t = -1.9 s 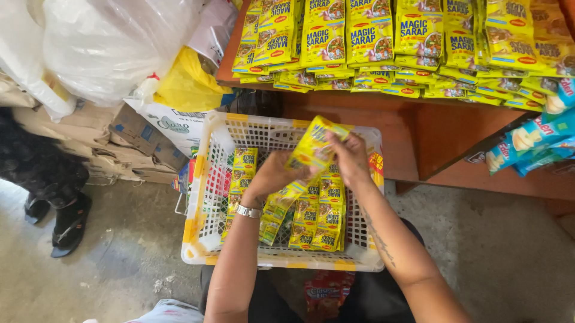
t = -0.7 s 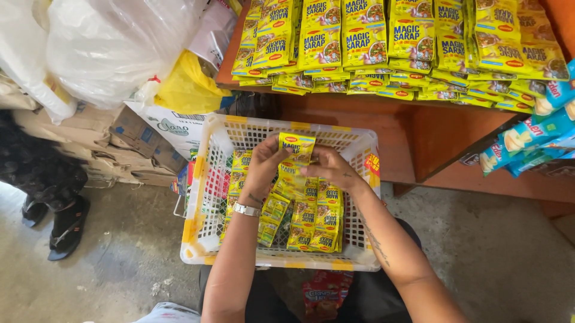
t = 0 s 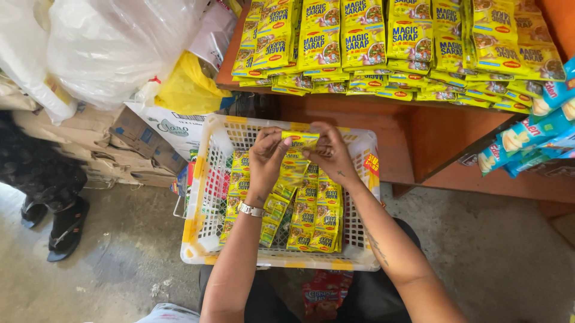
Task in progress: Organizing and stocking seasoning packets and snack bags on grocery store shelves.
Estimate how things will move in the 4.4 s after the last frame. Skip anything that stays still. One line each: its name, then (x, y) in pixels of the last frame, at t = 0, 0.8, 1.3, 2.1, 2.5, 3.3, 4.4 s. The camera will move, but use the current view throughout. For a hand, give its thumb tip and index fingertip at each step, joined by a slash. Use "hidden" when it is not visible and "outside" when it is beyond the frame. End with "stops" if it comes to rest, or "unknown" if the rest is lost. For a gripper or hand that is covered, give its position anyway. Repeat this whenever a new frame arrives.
yellow Magic Sarap sachet strip: (295, 166) (308, 161) (310, 165) (309, 164) (310, 165) (308, 163) (298, 164)
left hand: (290, 141)/(290, 136) (287, 153)/(297, 135) (295, 157)/(291, 120) (295, 155)/(295, 130) (299, 160)/(299, 132) (288, 145)/(295, 134) (283, 155)/(302, 140)
right hand: (304, 150)/(310, 131) (308, 154)/(309, 130) (310, 160)/(310, 139) (305, 162)/(314, 127) (308, 161)/(308, 138) (306, 161)/(306, 147) (301, 160)/(297, 146)

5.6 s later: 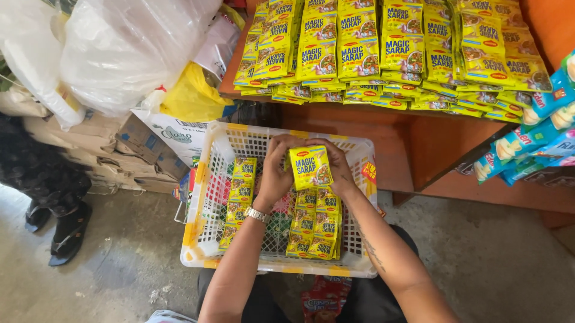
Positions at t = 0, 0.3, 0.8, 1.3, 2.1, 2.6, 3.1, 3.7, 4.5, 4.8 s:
yellow Magic Sarap sachet strip: (310, 168) (314, 167) (307, 173) (308, 171) (326, 163) (309, 170) (296, 160) (359, 138) outside outside
left hand: (300, 161)/(302, 143) (295, 163)/(297, 145) (298, 156)/(296, 136) (287, 151)/(293, 147) (299, 160)/(293, 140) (288, 157)/(288, 141) (281, 158)/(287, 141) (327, 171)/(320, 140) (533, 69)/outside (530, 81)/(544, 30)
right hand: (307, 165)/(306, 144) (314, 160)/(315, 141) (309, 164)/(307, 144) (307, 166)/(305, 154) (352, 156)/(331, 146) (321, 180)/(318, 175) (305, 161)/(300, 142) (365, 138)/(374, 116) outside outside

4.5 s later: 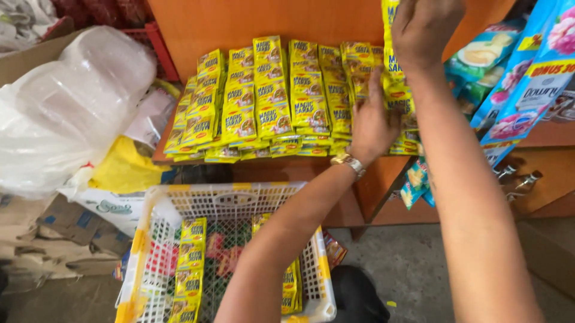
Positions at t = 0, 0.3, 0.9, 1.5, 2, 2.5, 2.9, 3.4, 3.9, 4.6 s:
yellow Magic Sarap sachet strip: (395, 54) (396, 33) (391, 56) (374, 76) (317, 121) stops
yellow Magic Sarap sachet strip: (189, 269) (189, 269) (189, 269) (189, 269) (189, 269) (192, 251) (204, 265) (223, 250) stops
left hand: (394, 115)/(373, 67) (398, 123)/(392, 87) (400, 130)/(399, 110) (401, 134)/(396, 101) (261, 173)/(261, 155) (207, 247)/(198, 242) (218, 242)/(191, 240) (219, 223)/(214, 214) (212, 217)/(224, 216) (222, 227)/(227, 222)
right hand: (409, 1)/(413, 1) (396, 7)/outside (395, 44)/(398, 30) (377, 38)/(371, 36) (242, 118)/(248, 119) (226, 241)/(225, 245) (227, 252)/(224, 242) (230, 209)/(228, 208) (231, 221)/(225, 213) (226, 214)/(222, 212)

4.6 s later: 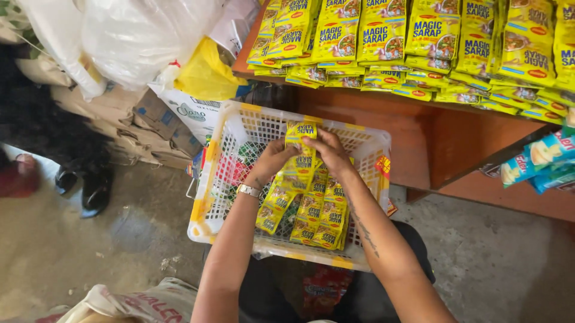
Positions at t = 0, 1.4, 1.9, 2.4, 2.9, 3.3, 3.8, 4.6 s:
yellow Magic Sarap sachet strip: (295, 170) (295, 154) (289, 157) (289, 156) (303, 156) (300, 159) (299, 163) (306, 159)
left hand: (298, 150)/(302, 146) (296, 150)/(300, 146) (286, 132)/(279, 130) (284, 130)/(279, 131) (295, 139)/(297, 133) (294, 139)/(289, 126) (284, 139)/(293, 130) (295, 140)/(298, 127)
right hand: (305, 139)/(300, 135) (309, 133)/(301, 130) (298, 138)/(295, 133) (291, 151)/(292, 135) (310, 141)/(306, 130) (304, 147)/(302, 134) (307, 144)/(303, 126) (312, 146)/(311, 137)

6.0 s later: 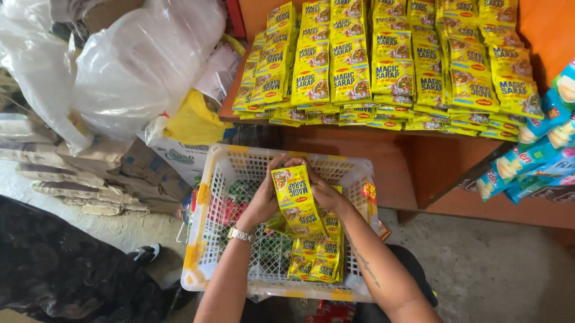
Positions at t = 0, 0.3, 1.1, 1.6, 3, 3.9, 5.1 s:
yellow Magic Sarap sachet strip: (297, 197) (295, 193) (290, 186) (293, 176) (270, 192) (234, 185) (256, 169)
left hand: (293, 193)/(281, 154) (285, 186)/(282, 155) (274, 175)/(281, 159) (290, 176)/(285, 158) (248, 176)/(244, 158) (217, 164)/(224, 157) (244, 166)/(247, 162)
right hand: (297, 188)/(288, 164) (297, 182)/(293, 168) (295, 169)/(288, 158) (295, 166)/(299, 148) (287, 184)/(285, 192) (308, 194)/(275, 205) (279, 208)/(278, 173)

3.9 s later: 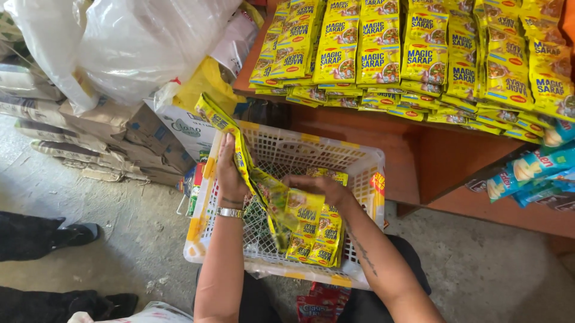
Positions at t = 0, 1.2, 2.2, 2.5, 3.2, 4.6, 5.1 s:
yellow Magic Sarap sachet strip: (244, 161) (268, 148) (306, 183) (314, 186) (308, 181) (301, 167) (301, 155)
left hand: (229, 138)/(236, 132) (257, 143)/(259, 139) (289, 159)/(291, 145) (298, 169)/(303, 144) (291, 159)/(295, 148) (283, 149)/(278, 126) (299, 156)/(291, 146)
right hand: (320, 179)/(283, 187) (287, 190)/(290, 155) (306, 165)/(303, 151) (312, 171)/(311, 149) (306, 172)/(303, 152) (302, 157)/(307, 131) (297, 173)/(319, 129)

